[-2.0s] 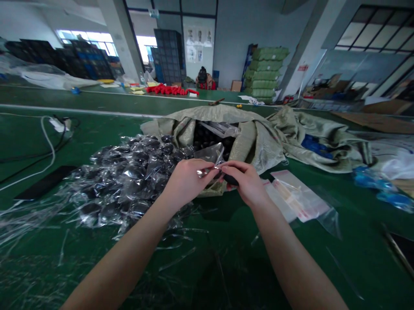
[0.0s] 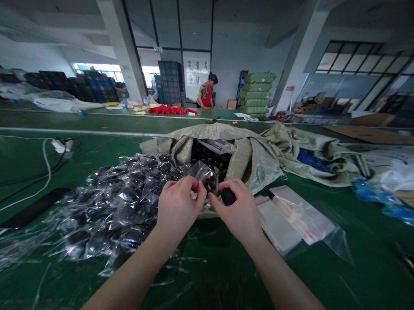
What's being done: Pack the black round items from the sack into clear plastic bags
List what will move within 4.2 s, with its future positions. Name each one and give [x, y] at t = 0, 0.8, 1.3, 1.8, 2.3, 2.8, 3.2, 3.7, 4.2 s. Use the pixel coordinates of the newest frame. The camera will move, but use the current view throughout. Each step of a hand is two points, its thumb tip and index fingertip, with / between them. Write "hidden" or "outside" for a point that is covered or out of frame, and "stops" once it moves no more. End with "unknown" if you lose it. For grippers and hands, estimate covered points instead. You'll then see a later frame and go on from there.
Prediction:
clear plastic bag: [204, 177] [196, 185] [190, 179] [192, 188] [197, 190] [201, 191] [205, 191] stops
black round item: [228, 196] [230, 200] [216, 191] [211, 190] [207, 193] [207, 194] [209, 192] stops
right hand: [214, 194]/[218, 191] [220, 197]/[222, 195] [213, 195]/[214, 179] [213, 197]/[212, 180] [209, 202]/[208, 188] [207, 203]/[206, 188] [207, 200]/[210, 186] [207, 200]/[208, 187] [207, 198]/[213, 188]

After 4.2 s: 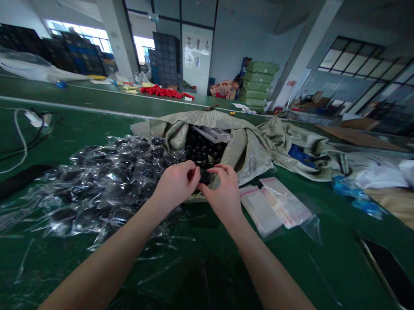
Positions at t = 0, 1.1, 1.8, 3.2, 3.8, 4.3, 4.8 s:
clear plastic bag: [202, 177] [204, 178] [204, 176] [198, 194] [196, 221] [200, 211] [198, 211]
black round item: [204, 177] [205, 180] [202, 179] [197, 205] [195, 236] [199, 220] [197, 216]
left hand: [198, 169]/[193, 179] [199, 170]/[195, 180] [196, 166]/[194, 177] [193, 182]/[192, 188] [201, 202]/[201, 205] [199, 192]/[198, 195] [196, 188]/[194, 192]
right hand: [200, 182]/[207, 173] [200, 182]/[201, 173] [214, 173]/[215, 173] [211, 176]/[204, 165] [202, 199]/[198, 191] [204, 209]/[210, 208] [210, 204]/[209, 206]

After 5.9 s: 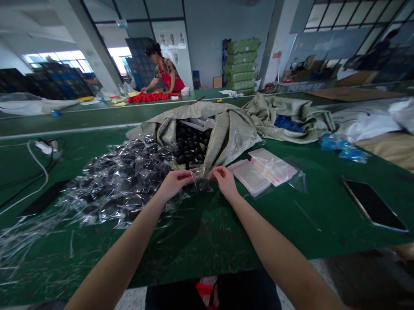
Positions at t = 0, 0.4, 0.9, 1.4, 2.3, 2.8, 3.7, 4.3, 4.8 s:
left hand: [194, 178]/[194, 176] [198, 179]/[195, 182] [196, 180]/[195, 182] [197, 170]/[195, 169] [216, 168]/[215, 169] [214, 167]/[212, 169] [174, 150]/[170, 154] [202, 178]/[198, 180] [198, 175]/[196, 177]
right hand: [213, 170]/[214, 172] [214, 170]/[214, 172] [217, 169]/[218, 171] [217, 169]/[217, 171] [217, 169]/[214, 169] [216, 169]/[213, 170] [221, 165]/[220, 168] [214, 169]/[215, 167] [212, 173]/[213, 174]

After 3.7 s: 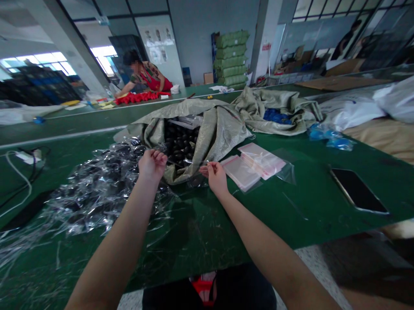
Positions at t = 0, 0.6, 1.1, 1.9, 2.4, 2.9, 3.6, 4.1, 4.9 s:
clear plastic bag: [196, 177] [195, 176] [193, 173] [190, 185] [188, 186] [189, 186] [188, 187] [190, 188] [186, 185]
black round item: [195, 181] [195, 181] [193, 180] [190, 188] [189, 188] [189, 187] [188, 188] [190, 189] [186, 186]
left hand: [158, 151]/[153, 155] [190, 177]/[187, 179] [185, 175]/[184, 177] [181, 183]/[182, 187] [178, 183]/[180, 180] [181, 181]/[179, 185] [181, 187]/[178, 190] [184, 191]/[181, 191] [179, 188]/[177, 191]
right hand: [208, 163]/[207, 165] [202, 168]/[204, 165] [200, 171]/[202, 172] [197, 181]/[197, 179] [197, 180]/[198, 178] [197, 180]/[197, 177] [196, 178]/[200, 182] [199, 185]/[201, 180] [192, 185]/[196, 185]

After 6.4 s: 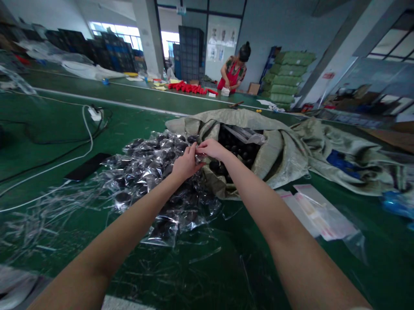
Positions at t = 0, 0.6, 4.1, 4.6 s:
left hand: [203, 163]/[196, 144] [205, 175]/[204, 161] [203, 165]/[200, 161] [202, 195]/[201, 176]
right hand: [196, 150]/[196, 152] [214, 150]/[215, 152] [234, 164]/[231, 165] [236, 165]/[241, 158]

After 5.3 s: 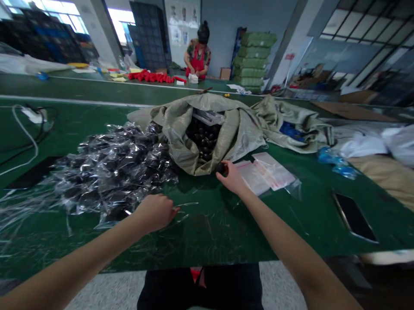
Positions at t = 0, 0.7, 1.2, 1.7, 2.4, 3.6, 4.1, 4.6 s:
black round item: [221, 169] [227, 179] [227, 179] [227, 179] [227, 179] hidden hidden [220, 170]
clear plastic bag: hidden hidden [248, 172] [245, 174] [211, 173] [209, 152] [207, 145] [198, 148]
left hand: [180, 207]/[167, 213] [213, 188]/[211, 183] [206, 166]/[203, 163] [199, 159]/[200, 155] [211, 167]/[210, 168] [204, 149]/[200, 154] [200, 150]/[196, 158] [194, 151]/[192, 154]
right hand: [218, 174]/[220, 164] [246, 177]/[246, 179] [244, 175]/[247, 176] [254, 169]/[252, 172] [216, 178]/[215, 173] [218, 151]/[219, 149] [219, 153]/[219, 146] [222, 165]/[225, 165]

